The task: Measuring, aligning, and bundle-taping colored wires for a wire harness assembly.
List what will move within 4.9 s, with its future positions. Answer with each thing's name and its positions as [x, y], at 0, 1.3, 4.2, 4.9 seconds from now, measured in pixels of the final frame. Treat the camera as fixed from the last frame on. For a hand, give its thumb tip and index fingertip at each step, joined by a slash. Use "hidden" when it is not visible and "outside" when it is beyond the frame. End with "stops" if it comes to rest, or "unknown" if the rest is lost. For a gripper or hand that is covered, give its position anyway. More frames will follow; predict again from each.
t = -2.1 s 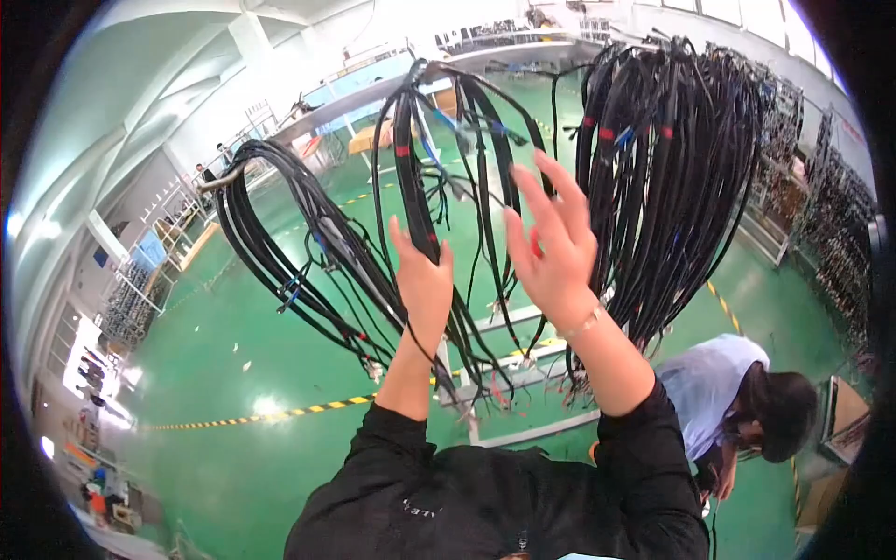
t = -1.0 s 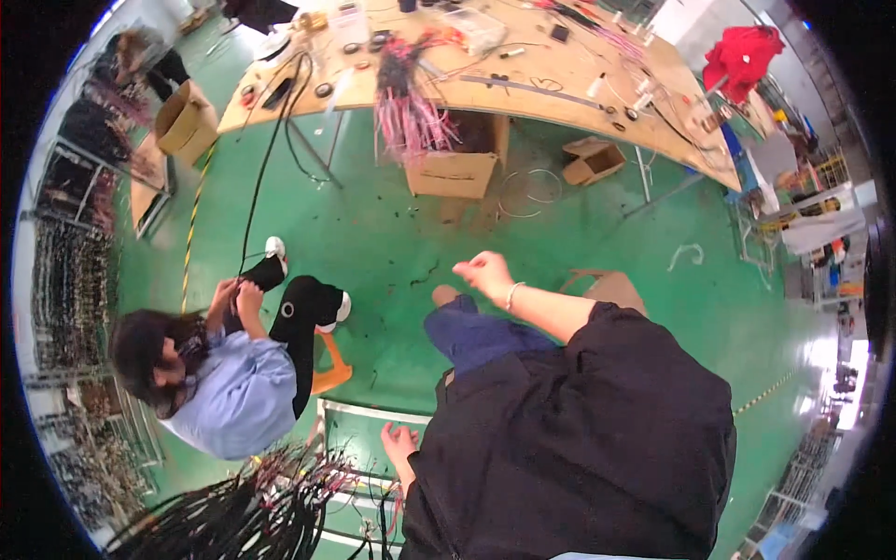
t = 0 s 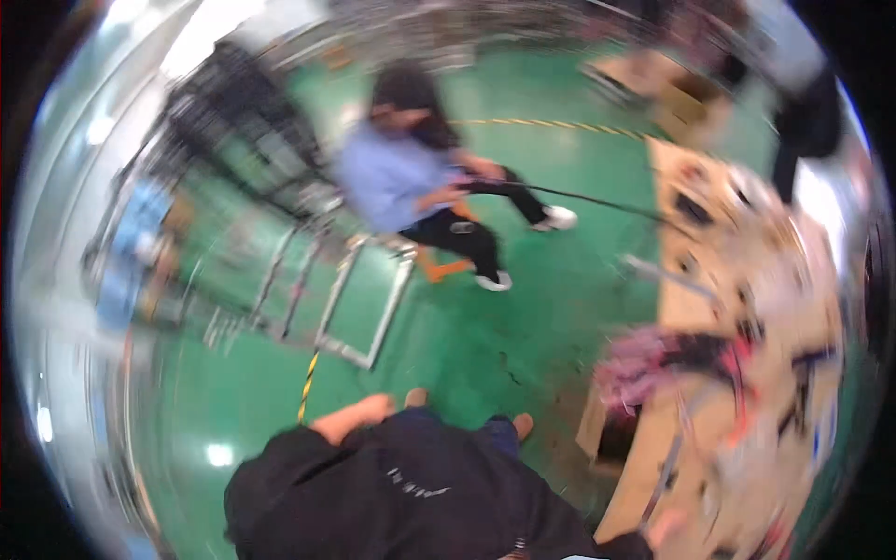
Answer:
black wire harness with colored wire ends: hidden hidden [337, 425] [319, 392]
left hand: [395, 417]/[395, 414] [389, 423]/[389, 419] [190, 102]/[218, 91] [419, 297]/[474, 319]
right hand: [694, 480]/[705, 481] [589, 333]/[601, 321] [103, 203]/[165, 201] [220, 424]/[240, 387]

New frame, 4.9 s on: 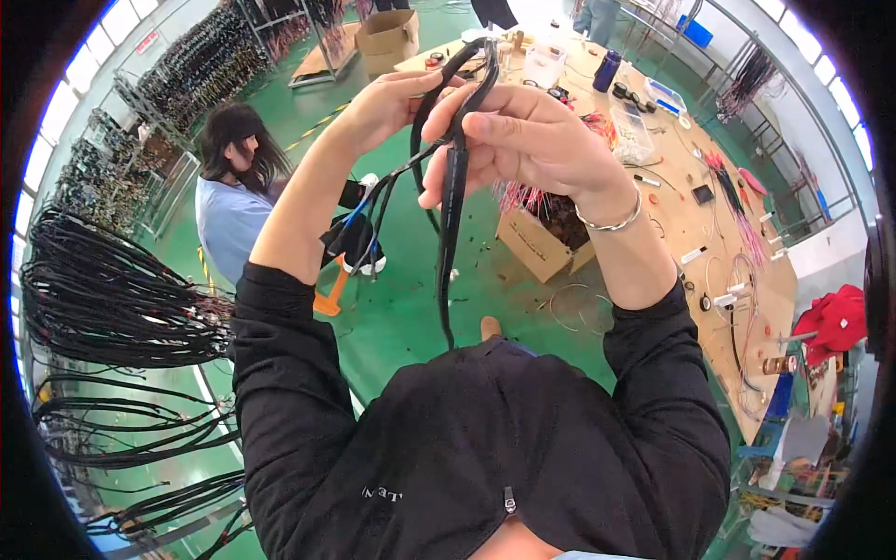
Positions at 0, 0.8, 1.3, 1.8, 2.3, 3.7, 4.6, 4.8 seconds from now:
black wire harness with colored wire ends: [459, 133] [553, 264] [678, 378] [736, 311] [715, 319] [708, 337] [688, 383] [684, 391]
beige plastic stool: hidden hidden [645, 430] hidden hidden [552, 397] [574, 379] [574, 379]
left hand: [439, 73]/[460, 80] [475, 303]/[475, 285] [611, 365]/[621, 351] [713, 328]/[712, 328] [696, 340]/[692, 333] [554, 425]/[556, 416] [587, 362]/[586, 360] [599, 372]/[596, 373]
right hand: [478, 107]/[434, 135] [603, 268]/[579, 238] [722, 381]/[718, 369] [758, 320]/[752, 328] [730, 317]/[726, 326] [624, 361]/[625, 354] [649, 384]/[655, 378] [661, 399]/[664, 391]

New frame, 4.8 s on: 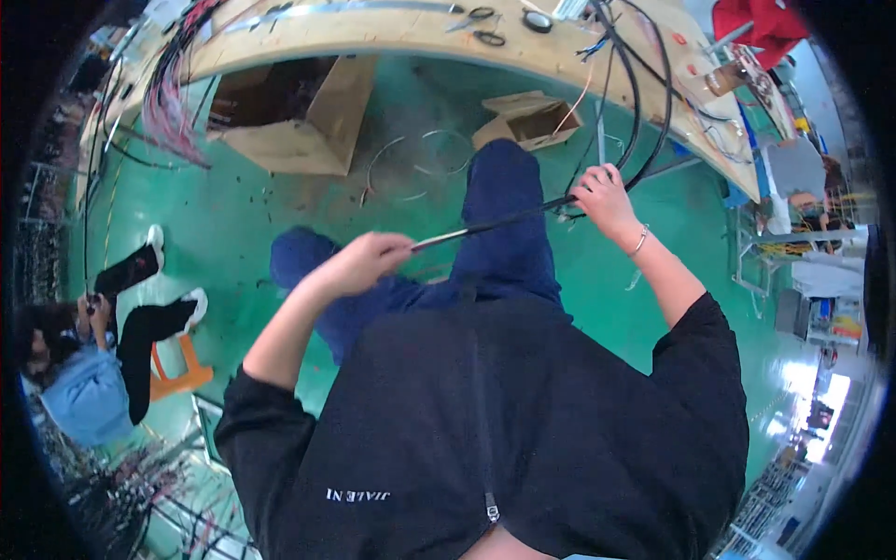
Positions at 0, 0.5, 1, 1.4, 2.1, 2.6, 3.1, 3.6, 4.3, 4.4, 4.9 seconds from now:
black wire harness with colored wire ends: [616, 175] [593, 199] [577, 211] [574, 208] [563, 207] [566, 207] [565, 209] [553, 182] [530, 156] [525, 157] [515, 163]
left hand: [408, 252]/[413, 254] [432, 231]/[447, 234] [417, 216]/[423, 205] [336, 197]/[333, 178] [371, 163]/[377, 142] [369, 160]/[369, 155] [379, 162]/[383, 154] [288, 334]/[308, 332] [350, 190]/[356, 167] [342, 163]/[354, 147] [345, 147]/[346, 136]
right hand: [583, 209]/[578, 195] [491, 235]/[485, 220] [434, 229]/[426, 217] [440, 183]/[426, 211] [426, 191]/[409, 218] [427, 182]/[402, 192] [427, 180]/[406, 191] [458, 119]/[456, 127] [393, 158]/[383, 171] [385, 169]/[376, 184] [373, 167]/[368, 191]

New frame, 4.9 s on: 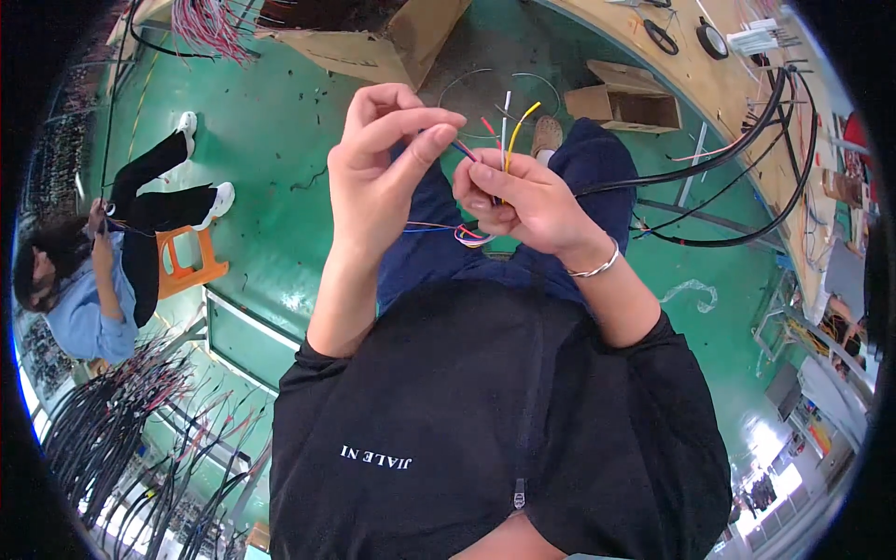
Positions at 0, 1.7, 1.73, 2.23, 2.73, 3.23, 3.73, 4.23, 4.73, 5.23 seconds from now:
black wire harness with colored wire ends: [627, 183] [656, 186] [655, 185] [643, 190] [634, 181] [623, 182] [619, 180] stops
left hand: [447, 130]/[452, 114] [453, 138]/[458, 128] [453, 138]/[458, 128] [455, 158]/[461, 140] [442, 139]/[444, 123] [454, 159]/[456, 149] [455, 167]/[456, 157] [457, 169]/[459, 159] [456, 164]/[461, 153] [460, 160]/[463, 154]
right hand: [479, 165]/[462, 195] [479, 160]/[477, 211] [480, 157]/[477, 210] [464, 181]/[448, 209] [487, 178]/[475, 176] [490, 172]/[486, 189] [483, 169]/[475, 184] [486, 166]/[477, 185] stops

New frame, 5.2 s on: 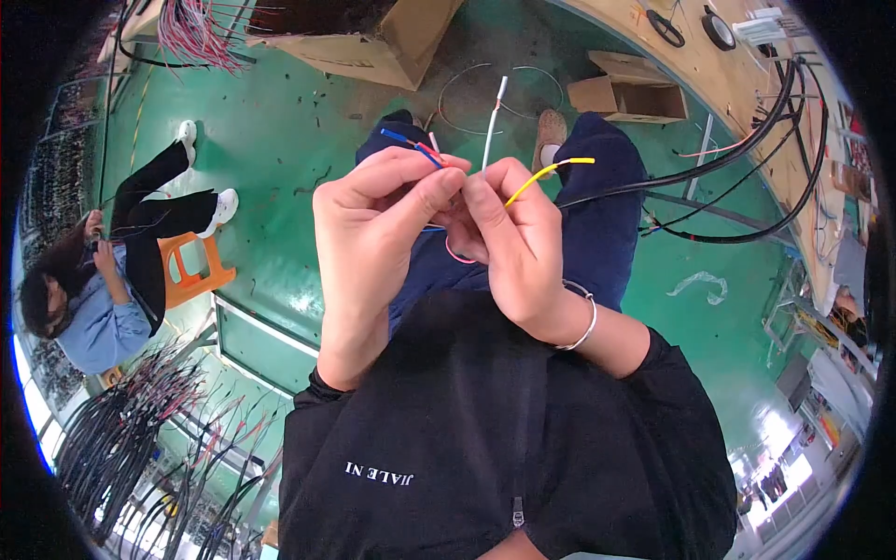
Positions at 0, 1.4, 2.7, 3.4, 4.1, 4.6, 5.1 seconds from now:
black wire harness with colored wire ends: [619, 189] [614, 180] [612, 177] [611, 169] [658, 140] [657, 74] [658, 64]
left hand: [453, 175]/[456, 167] [438, 166]/[442, 158] [426, 159]/[429, 148] [414, 136]/[417, 127] [419, 31]/[429, 22] outside outside
right hand: [485, 178]/[468, 201] [480, 149]/[457, 142] [460, 161]/[457, 167] [449, 157]/[436, 162] [463, 56]/[453, 69] outside/[425, 24] outside/[459, 17]

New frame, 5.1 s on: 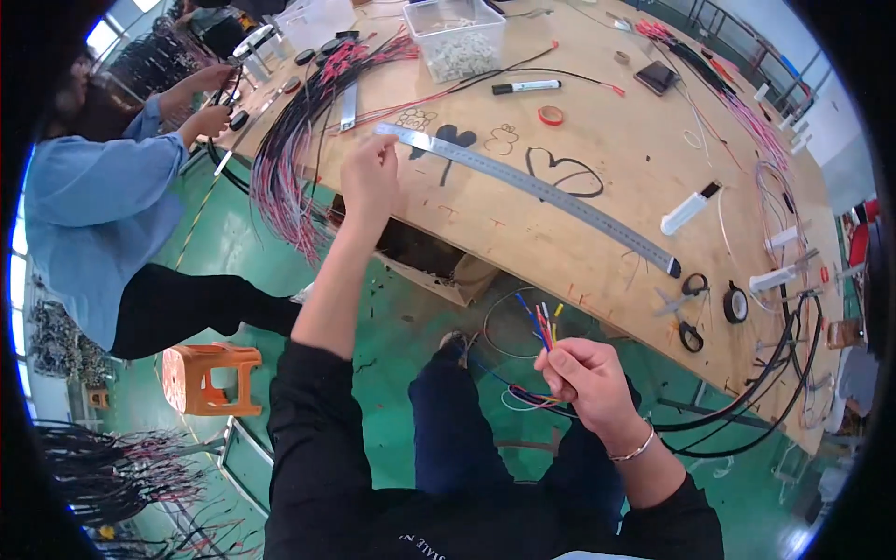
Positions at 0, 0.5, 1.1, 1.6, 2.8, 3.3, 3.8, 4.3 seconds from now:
black wire harness with colored wire ends: [665, 428] [674, 412] [657, 433] [652, 473] [662, 473] [630, 475] [627, 473] [686, 500]
loose red and white wire pair: [434, 97] [457, 86] [497, 179] [571, 437] [604, 465] [670, 461] [659, 439] [670, 498]
left hand: [392, 147]/[393, 138] [443, 86]/[440, 89] outside [524, 459]/[504, 452] [537, 438]/[548, 429] [620, 401]/[623, 394] [600, 425]/[604, 416] [570, 457]/[565, 441]
right hand: [553, 352]/[540, 367] [569, 351]/[554, 362] [571, 311]/[555, 319] [571, 387]/[544, 385] [624, 336]/[597, 335] [684, 286]/[652, 276] [656, 306]/[630, 307] [649, 393]/[615, 395]

